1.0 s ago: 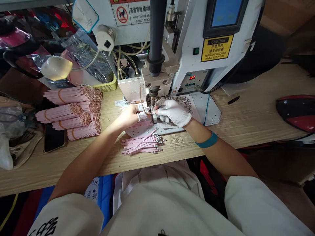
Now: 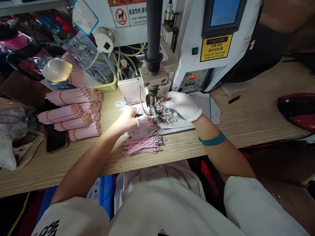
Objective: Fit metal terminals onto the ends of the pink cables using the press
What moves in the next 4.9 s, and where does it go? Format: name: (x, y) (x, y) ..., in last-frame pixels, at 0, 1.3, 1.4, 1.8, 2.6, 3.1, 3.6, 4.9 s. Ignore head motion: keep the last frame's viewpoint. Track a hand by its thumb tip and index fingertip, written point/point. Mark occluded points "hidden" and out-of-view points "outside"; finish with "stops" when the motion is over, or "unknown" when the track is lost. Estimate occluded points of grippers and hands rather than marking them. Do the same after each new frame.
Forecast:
pink cable: hidden (146, 114) (146, 114) (146, 114) (146, 114) (146, 114) (144, 129) hidden
small metal terminal: hidden (154, 113) (154, 112) (153, 112) (154, 112) (154, 112) (156, 128) hidden
left hand: (150, 120)/(144, 123) (148, 117)/(148, 117) (148, 117)/(148, 117) (147, 117)/(148, 118) (148, 117)/(149, 116) (149, 116)/(147, 117) (150, 128)/(148, 127) (138, 119)/(139, 121)
right hand: (161, 105)/(163, 103) (155, 112)/(156, 114) (155, 112)/(156, 114) (154, 111)/(159, 115) (156, 112)/(156, 115) (156, 112)/(157, 115) (164, 101)/(169, 107) (159, 110)/(160, 109)

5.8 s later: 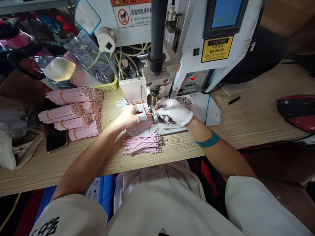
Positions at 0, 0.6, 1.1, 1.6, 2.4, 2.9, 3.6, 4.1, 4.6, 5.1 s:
small metal terminal: hidden hidden hidden hidden (156, 110) (154, 111) (154, 112) (154, 123) hidden hidden
left hand: (149, 118)/(148, 119) (149, 117)/(148, 117) (148, 118)/(146, 119) (140, 124)/(144, 125) unknown
right hand: (155, 112)/(157, 109) (156, 112)/(158, 108) (158, 109)/(160, 107) (164, 106)/(161, 107) (155, 112)/(157, 109) (155, 112)/(157, 109) (155, 112)/(157, 108) (162, 105)/(163, 103) (172, 113)/(169, 113) (168, 114)/(168, 113)

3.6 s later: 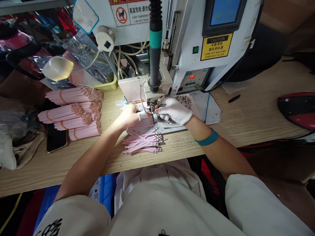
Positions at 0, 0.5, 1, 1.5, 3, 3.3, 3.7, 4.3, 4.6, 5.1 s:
pink cable: (147, 113) (144, 123) hidden hidden hidden hidden hidden hidden hidden hidden
pink cable: hidden hidden (143, 117) (144, 117) (147, 113) (147, 113) (144, 126) hidden hidden hidden
small metal terminal: (154, 111) (154, 122) hidden hidden hidden hidden hidden hidden hidden hidden
small metal terminal: hidden hidden hidden (167, 111) (155, 110) (155, 110) (154, 129) hidden hidden hidden
small metal terminal: hidden hidden hidden hidden hidden hidden hidden (165, 107) (159, 109) (154, 110)
left hand: (148, 116)/(146, 117) (144, 126)/(144, 128) (140, 121)/(141, 122) (143, 120)/(143, 123) (150, 116)/(147, 117) (149, 117)/(146, 117) (145, 126)/(145, 125) (144, 120)/(144, 121) (149, 119)/(144, 122) (150, 116)/(148, 117)
right hand: (155, 111)/(157, 107) (162, 104)/(163, 102) (171, 112)/(169, 112) (167, 113)/(168, 112) (156, 111)/(158, 107) (155, 111)/(158, 107) (174, 110)/(172, 111) (166, 108)/(166, 109) (158, 109)/(161, 110) (153, 111)/(155, 108)

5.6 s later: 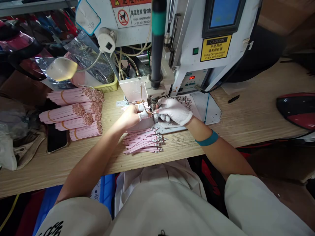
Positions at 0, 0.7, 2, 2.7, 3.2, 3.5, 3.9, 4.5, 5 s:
small metal terminal: hidden hidden (163, 109) (155, 109) (155, 109) (155, 109) (155, 109) (155, 111) (155, 119)
left hand: (151, 117)/(147, 118) (150, 117)/(148, 118) (141, 117)/(143, 118) (151, 117)/(148, 119) (151, 117)/(147, 120) (153, 118)/(149, 118) (153, 118)/(149, 118) (151, 117)/(147, 118) (148, 123)/(148, 123)
right hand: (155, 111)/(157, 108) (160, 109)/(161, 106) (163, 109)/(164, 110) (155, 112)/(157, 108) (156, 111)/(157, 108) (155, 111)/(157, 108) (155, 111)/(157, 108) (156, 111)/(157, 107) (165, 103)/(165, 101)

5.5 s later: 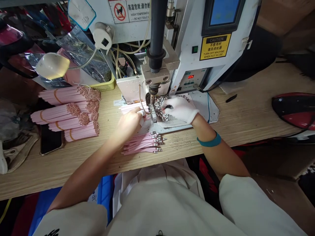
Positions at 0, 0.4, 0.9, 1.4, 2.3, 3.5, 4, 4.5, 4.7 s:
small metal terminal: (162, 110) (160, 107) (154, 109) (154, 109) (154, 110) hidden hidden hidden hidden
left hand: (143, 118)/(141, 120) (139, 117)/(144, 117) (151, 116)/(145, 119) (152, 116)/(150, 117) (149, 117)/(146, 118) (140, 118)/(142, 120) (139, 118)/(142, 119) (148, 115)/(143, 120) (149, 117)/(144, 120)
right hand: (165, 108)/(163, 109) (162, 109)/(161, 108) (154, 110)/(156, 108) (154, 110)/(155, 107) (155, 109)/(157, 106) (160, 105)/(158, 105) (162, 107)/(159, 106) (156, 111)/(157, 109) (156, 111)/(156, 108)

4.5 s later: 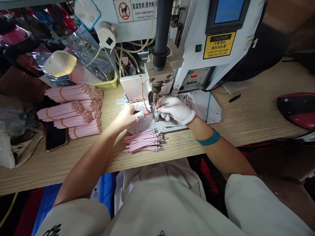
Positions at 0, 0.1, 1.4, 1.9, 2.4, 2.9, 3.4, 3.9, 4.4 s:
pink cable: (146, 113) (147, 113) (148, 112) (148, 112) (145, 128) hidden hidden hidden hidden
pink cable: hidden hidden hidden hidden hidden (145, 118) (147, 118) (147, 111) (148, 111)
small metal terminal: (157, 108) (156, 108) (156, 109) (156, 109) (156, 131) hidden hidden hidden hidden
small metal terminal: hidden hidden hidden hidden hidden hidden (161, 104) (156, 108) (155, 108)
left hand: (150, 114)/(145, 119) (151, 115)/(146, 119) (148, 116)/(149, 116) (150, 115)/(147, 117) (146, 127)/(148, 127) (144, 120)/(146, 122) (148, 121)/(147, 122) (152, 115)/(148, 116) (149, 115)/(150, 116)
right hand: (158, 110)/(159, 107) (158, 110)/(158, 107) (157, 110)/(158, 106) (156, 110)/(158, 106) (172, 104)/(170, 105) (165, 105)/(162, 105) (161, 105)/(163, 104) (157, 109)/(158, 107) (157, 109)/(158, 107)

